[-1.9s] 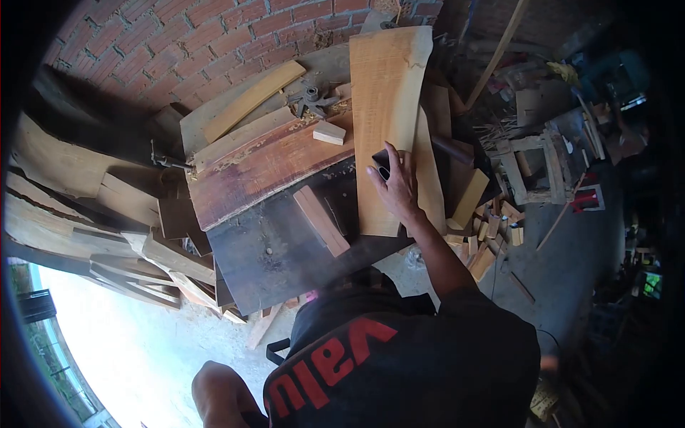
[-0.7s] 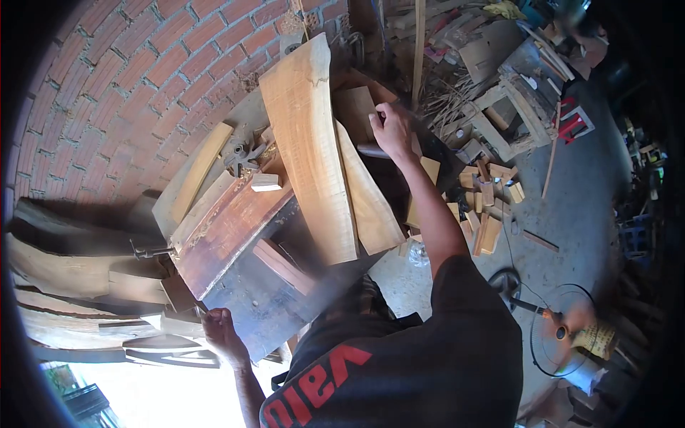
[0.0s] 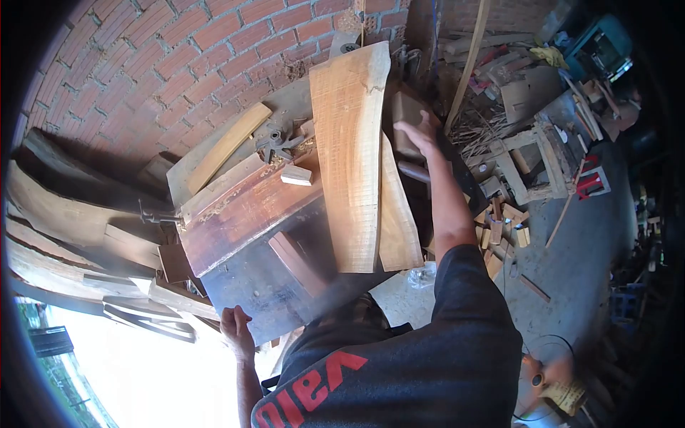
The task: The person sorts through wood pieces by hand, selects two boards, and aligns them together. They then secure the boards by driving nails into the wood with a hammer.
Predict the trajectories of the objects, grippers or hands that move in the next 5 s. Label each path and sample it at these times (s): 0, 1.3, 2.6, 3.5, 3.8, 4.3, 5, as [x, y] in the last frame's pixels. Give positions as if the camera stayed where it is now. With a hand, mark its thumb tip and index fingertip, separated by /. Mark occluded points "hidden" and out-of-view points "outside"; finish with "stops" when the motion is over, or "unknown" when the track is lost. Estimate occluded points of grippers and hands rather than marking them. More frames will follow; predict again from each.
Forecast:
wide grey-brown wood block: [410, 123] [208, 319] [244, 309] stops
thick yellow wood block: [450, 219] [450, 219] [448, 220] [454, 197] [452, 200] [454, 208] [454, 208]
large wide live-edge slab: [351, 155] [351, 155] [351, 155] [359, 149] [357, 144] [364, 129] [363, 130]
narrower pale live-edge slab: [397, 209] [397, 209] [397, 209] [388, 195] [381, 185] [378, 180] [370, 184]
large chisel with dark handle: [413, 171] [413, 171] [413, 171] [413, 171] [413, 171] [407, 168] [458, 175]
left hand: [236, 308]/[242, 316] [242, 349]/[240, 349] [267, 300]/[239, 300] [431, 264]/[429, 241] [409, 266]/[421, 243] [404, 271]/[417, 247] [389, 276]/[405, 249]
right hand: [400, 125]/[420, 110] [234, 327]/[209, 310] [438, 226]/[460, 200] [454, 214]/[467, 192] [454, 209]/[470, 188] [425, 179]/[428, 162] [469, 204]/[477, 189]

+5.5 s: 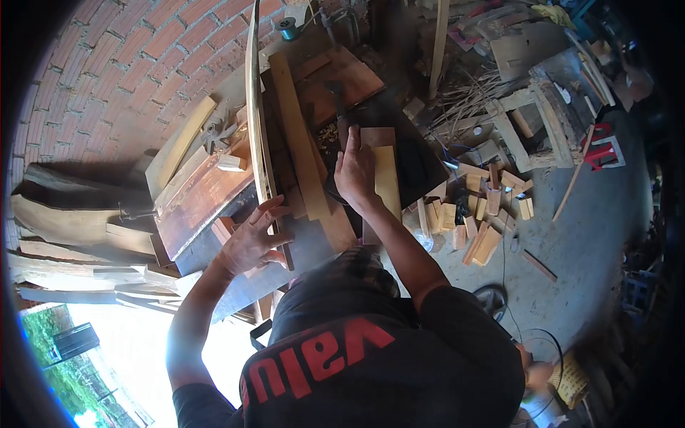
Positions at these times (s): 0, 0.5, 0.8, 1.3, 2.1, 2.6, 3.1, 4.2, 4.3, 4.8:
dark piece of sandpaper: [347, 189] [347, 189] [347, 189] hidden hidden [327, 174] [360, 105] [361, 112] stops
thick yellow wood block: [386, 184] [386, 184] [386, 184] [386, 184] [386, 184] [386, 184] [386, 184] [392, 204] [396, 211] [412, 230]
large wide live-edge slab: [256, 118] [251, 116] [247, 112] [248, 119] [265, 131] [274, 136] [270, 144] stops
narrower pale live-edge slab: [271, 171] [270, 167] [267, 163] [271, 171] [293, 173] [303, 177] [304, 181] [306, 207] stops
left hand: [281, 266]/[288, 241] [279, 262]/[289, 238] [280, 261]/[288, 237] [285, 259]/[294, 232] [309, 248]/[322, 225] [319, 240]/[329, 222] [316, 243]/[328, 211] [384, 237]/[379, 237] [383, 241]/[380, 237] [368, 229]/[374, 231]
right hand: [342, 154]/[356, 127] [315, 168]/[322, 140] [296, 183]/[306, 147] [319, 153]/[316, 139] [341, 192]/[335, 169] [340, 176]/[340, 171] [373, 91]/[374, 94] [389, 217]/[406, 180] [391, 222]/[409, 185] [411, 238]/[432, 205]

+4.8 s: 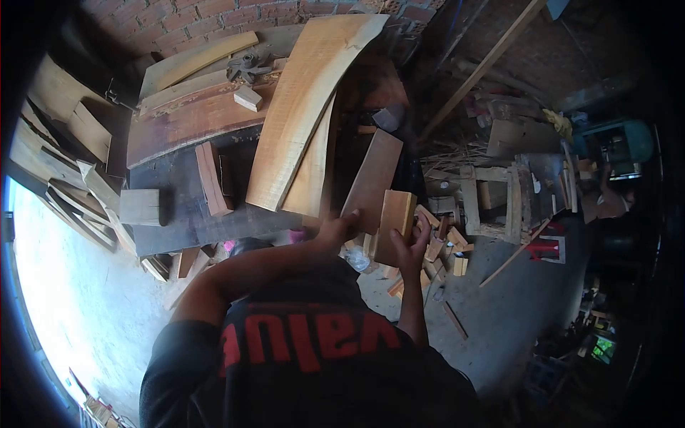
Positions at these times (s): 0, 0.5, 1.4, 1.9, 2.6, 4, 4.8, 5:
thick yellow wood block: [395, 227] hidden hidden [372, 179] stops
flat pinkish-brown board: [369, 184] [367, 183] [297, 219] [210, 235] [170, 186] [151, 159] [155, 170] [155, 170]
long golden-yellow board: [207, 59] [207, 59] [207, 59] [207, 59] [207, 59] [175, 33] [180, 144] [162, 155]
left hand: [354, 213]/[355, 218] [342, 232]/[344, 215] [270, 310]/[269, 272] [181, 243]/[193, 218] [158, 182]/[159, 178] [150, 152]/[143, 141] [136, 159]/[143, 148] [133, 166]/[143, 156]
right hand: [394, 233]/[418, 214] [387, 199]/[384, 190] [320, 207]/[288, 193] [202, 222]/[183, 222] [175, 200]/[182, 202] [172, 39]/[169, 15] [160, 124]/[166, 122] [139, 146]/[146, 137]

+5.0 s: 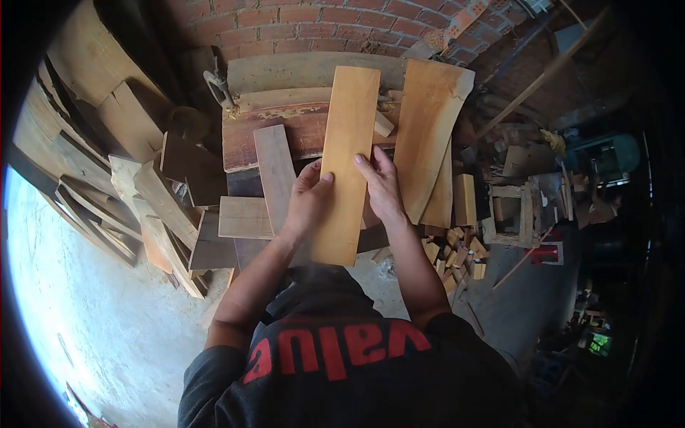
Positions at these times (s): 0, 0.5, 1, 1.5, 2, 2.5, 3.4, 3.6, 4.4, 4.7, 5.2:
flat pinkish-brown board: [276, 174] [276, 174] [276, 174] [276, 174] [276, 174] [279, 177] [370, 221] [440, 271] [452, 325] [441, 337] [443, 336]
long golden-yellow board: [346, 166] [390, 192] [481, 205] [466, 163] [458, 168] stops
left hand: [328, 172]/[334, 163] [392, 223]/[386, 211] [383, 193]/[379, 194] [396, 200]/[393, 199] [362, 214]/[355, 211] [309, 199]/[277, 178] [382, 255]/[373, 230] [441, 305]/[443, 277] [387, 351]/[374, 339] [369, 350]/[360, 343] [390, 376]/[389, 373]
right hand: [358, 154]/[355, 145] [403, 233]/[397, 239] [485, 230]/[484, 231] [476, 181]/[481, 175] [473, 197]/[479, 190] [411, 297]/[413, 292] [429, 330]/[429, 329] [446, 319]/[442, 319] [451, 325]/[450, 323] [441, 337]/[440, 336] [442, 337]/[442, 334]

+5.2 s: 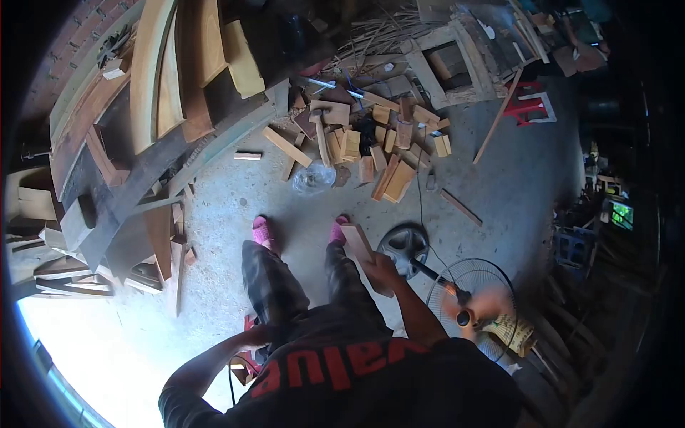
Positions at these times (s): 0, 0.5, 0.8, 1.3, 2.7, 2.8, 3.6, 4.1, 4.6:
flat pinkish-brown board: [367, 260] [382, 251] [354, 225] [342, 194] [347, 191] stops
short orange-tan board: [399, 182] [399, 182] [399, 182] [399, 182] [399, 182] [399, 182] [405, 186] [411, 203] [411, 203]
left hand: [281, 338]/[284, 332] [355, 321]/[354, 319] [358, 289]/[358, 289] [309, 222]/[306, 220] [352, 192]/[360, 201] [351, 189]/[360, 195] [373, 223]/[377, 220] [361, 216]/[363, 211] [354, 208]/[355, 203]
right hand: [363, 262]/[369, 257] [379, 253]/[382, 250] [360, 232]/[364, 228] [349, 199]/[352, 194] [382, 190]/[385, 187] [387, 192]/[393, 189] [393, 192]/[409, 194] [385, 192]/[400, 191] [400, 194]/[398, 194]

